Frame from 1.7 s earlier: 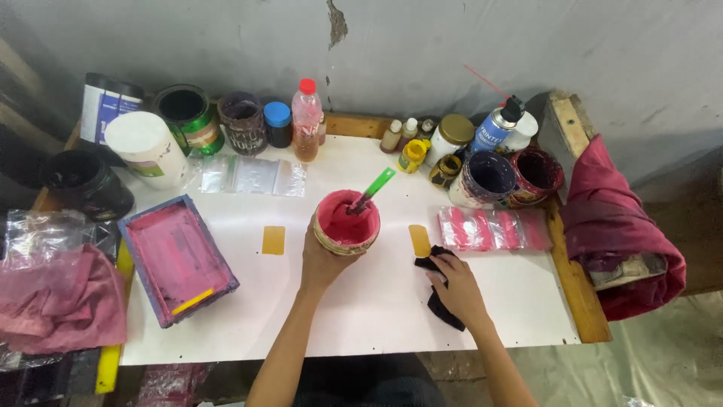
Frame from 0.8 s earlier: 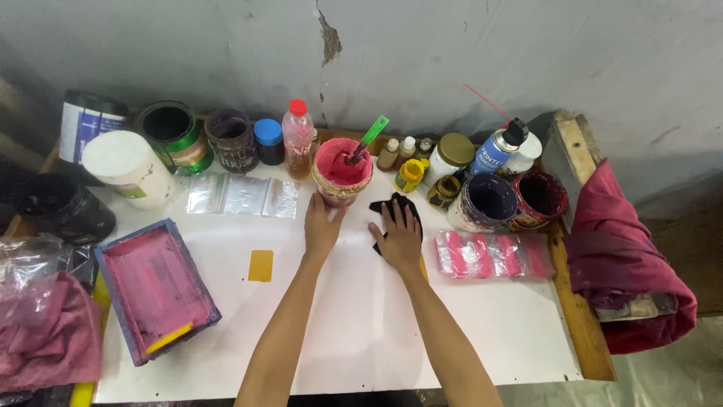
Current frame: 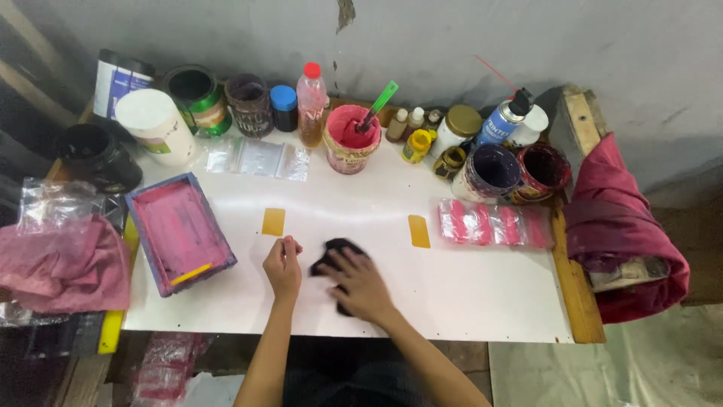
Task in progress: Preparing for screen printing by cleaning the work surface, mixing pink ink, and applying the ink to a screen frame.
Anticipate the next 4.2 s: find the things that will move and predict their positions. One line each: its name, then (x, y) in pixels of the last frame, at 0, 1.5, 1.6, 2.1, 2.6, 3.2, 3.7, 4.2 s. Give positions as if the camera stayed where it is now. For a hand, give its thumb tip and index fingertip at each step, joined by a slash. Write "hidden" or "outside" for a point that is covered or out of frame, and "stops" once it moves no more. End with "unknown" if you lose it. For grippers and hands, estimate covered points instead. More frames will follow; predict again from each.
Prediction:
black cloth: (338, 267) (351, 279) (352, 281) (353, 274) (354, 274) (423, 267) (428, 264) (428, 264)
left hand: (287, 236)/(298, 252) (278, 238)/(293, 258) (279, 238)/(294, 258) (282, 237)/(295, 256) (291, 234)/(301, 255) (297, 197)/(296, 192) (287, 197)/(285, 191) (286, 197)/(284, 191)
right hand: (325, 292)/(322, 268) (344, 278)/(355, 260) (349, 276)/(355, 259) (346, 268)/(366, 257) (359, 252)/(363, 262) (440, 250)/(441, 240) (310, 187)/(305, 185) (294, 172)/(295, 170)

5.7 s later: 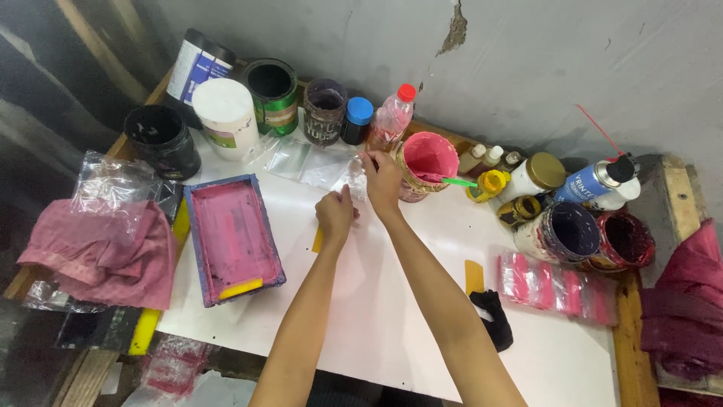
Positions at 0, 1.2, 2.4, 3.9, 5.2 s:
clear plastic strip: (316, 167) (333, 177) (353, 193) (401, 254) (404, 250)
left hand: (347, 187)/(353, 203) (285, 145)/(286, 143) (320, 144)/(287, 143) (353, 228)/(356, 218) (350, 226)/(355, 224)
right hand: (359, 152)/(361, 157) (384, 211)/(377, 205) (404, 235)/(394, 226) (462, 259)/(479, 256) (468, 268)/(469, 263)

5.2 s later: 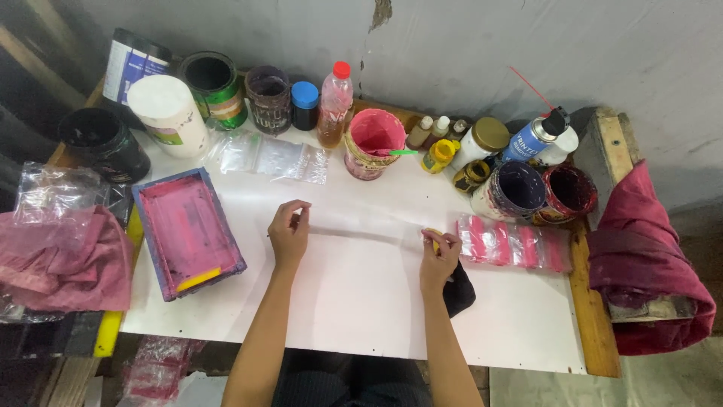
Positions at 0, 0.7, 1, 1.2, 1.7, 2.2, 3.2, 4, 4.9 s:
left hand: (304, 210)/(308, 207) (301, 206)/(296, 204) (304, 207)/(284, 197) (307, 207)/(280, 199) (307, 212)/(310, 204) (312, 213)/(316, 197) (318, 213)/(320, 195) (321, 212)/(321, 192) (318, 208)/(309, 189)
right hand: (425, 237)/(425, 231) (426, 232)/(417, 239) (416, 226)/(425, 228) (419, 231)/(426, 224) (428, 233)/(427, 222) (424, 232)/(424, 216) (429, 233)/(429, 215) (428, 231)/(429, 213) (418, 225)/(420, 214)

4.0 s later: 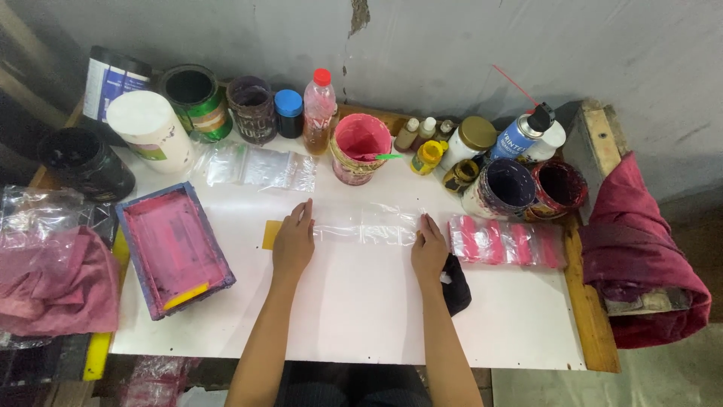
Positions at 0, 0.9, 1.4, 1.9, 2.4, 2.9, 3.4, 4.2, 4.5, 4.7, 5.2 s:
left hand: (311, 221)/(310, 201) (308, 218)/(299, 199) (309, 217)/(297, 199) (309, 218)/(298, 200) (304, 220)/(298, 201) (303, 223)/(301, 206) (302, 221)/(300, 205) (299, 221)/(298, 206) (300, 222)/(298, 208) (297, 219)/(295, 206) (302, 224)/(298, 210)
right hand: (421, 234)/(421, 216) (410, 229)/(411, 219) (396, 228)/(400, 216) (394, 227)/(407, 212) (393, 231)/(407, 215) (380, 238)/(391, 222) (352, 237)/(365, 223) (310, 241)/(321, 222) (301, 228)/(308, 212) (303, 231)/(309, 216) (378, 220)/(386, 209)

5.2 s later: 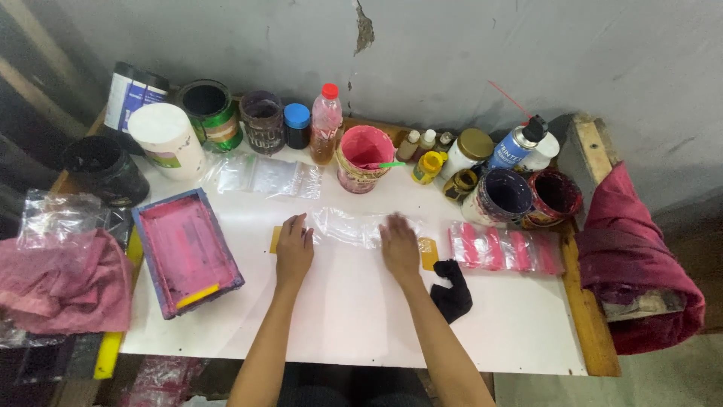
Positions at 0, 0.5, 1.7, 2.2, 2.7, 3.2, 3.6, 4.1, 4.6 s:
blue screen printing frame with pink mesh: (188, 252) (188, 252) (190, 249) (216, 234) (389, 236) (417, 233) stops
yellow squeegee: (197, 296) (197, 296) (197, 296) (236, 290) (393, 277) (419, 273) stops
left hand: (309, 229)/(304, 216) (307, 229)/(306, 216) (157, 310)/(154, 289) (185, 311)/(172, 272) (402, 288)/(358, 239) (422, 277)/(389, 239) (423, 277)/(391, 241) (421, 285)/(389, 240) (383, 261)/(370, 236)
right hand: (382, 227)/(389, 216) (404, 225)/(421, 216) (240, 269)/(236, 253) (272, 271)/(268, 245) (428, 277)/(423, 260) (454, 266)/(446, 253) (454, 264)/(446, 256) (457, 266)/(457, 253) (378, 156)/(385, 159)

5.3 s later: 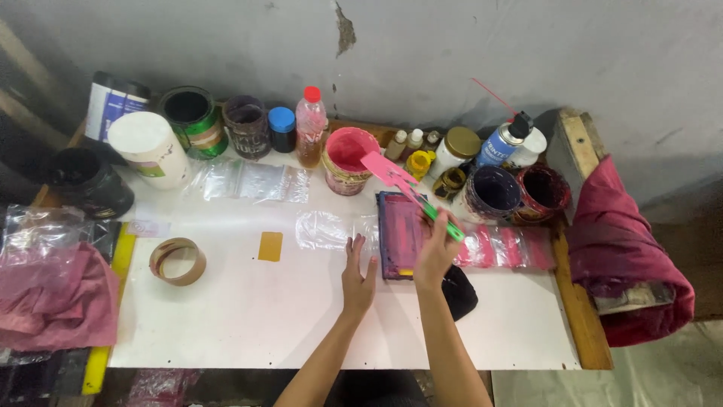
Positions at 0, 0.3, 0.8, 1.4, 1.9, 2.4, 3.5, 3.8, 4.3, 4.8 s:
green-handled spatula: (412, 194) (444, 245) (436, 257) (439, 262) (428, 212) (370, 167) stops
yellow squeegee: (406, 271) (406, 271) (406, 271) (406, 271) (406, 271) (406, 271) (408, 259) (412, 218) (404, 215) (404, 236)
left hand: (374, 258)/(363, 238) (376, 260)/(366, 239) (374, 260)/(365, 240) (374, 260)/(365, 240) (375, 260)/(366, 241) (381, 264)/(369, 240) (414, 284)/(384, 235) (413, 282)/(383, 233) (411, 279)/(387, 232) (410, 279)/(389, 235)
right hand: (444, 213)/(439, 210) (473, 268)/(470, 265) (461, 274)/(459, 270) (464, 272)/(460, 273) (450, 229)/(447, 226) (390, 184)/(404, 172) (410, 262)/(404, 256) (410, 220)/(407, 216) (406, 219)/(400, 212) (408, 239)/(403, 235)

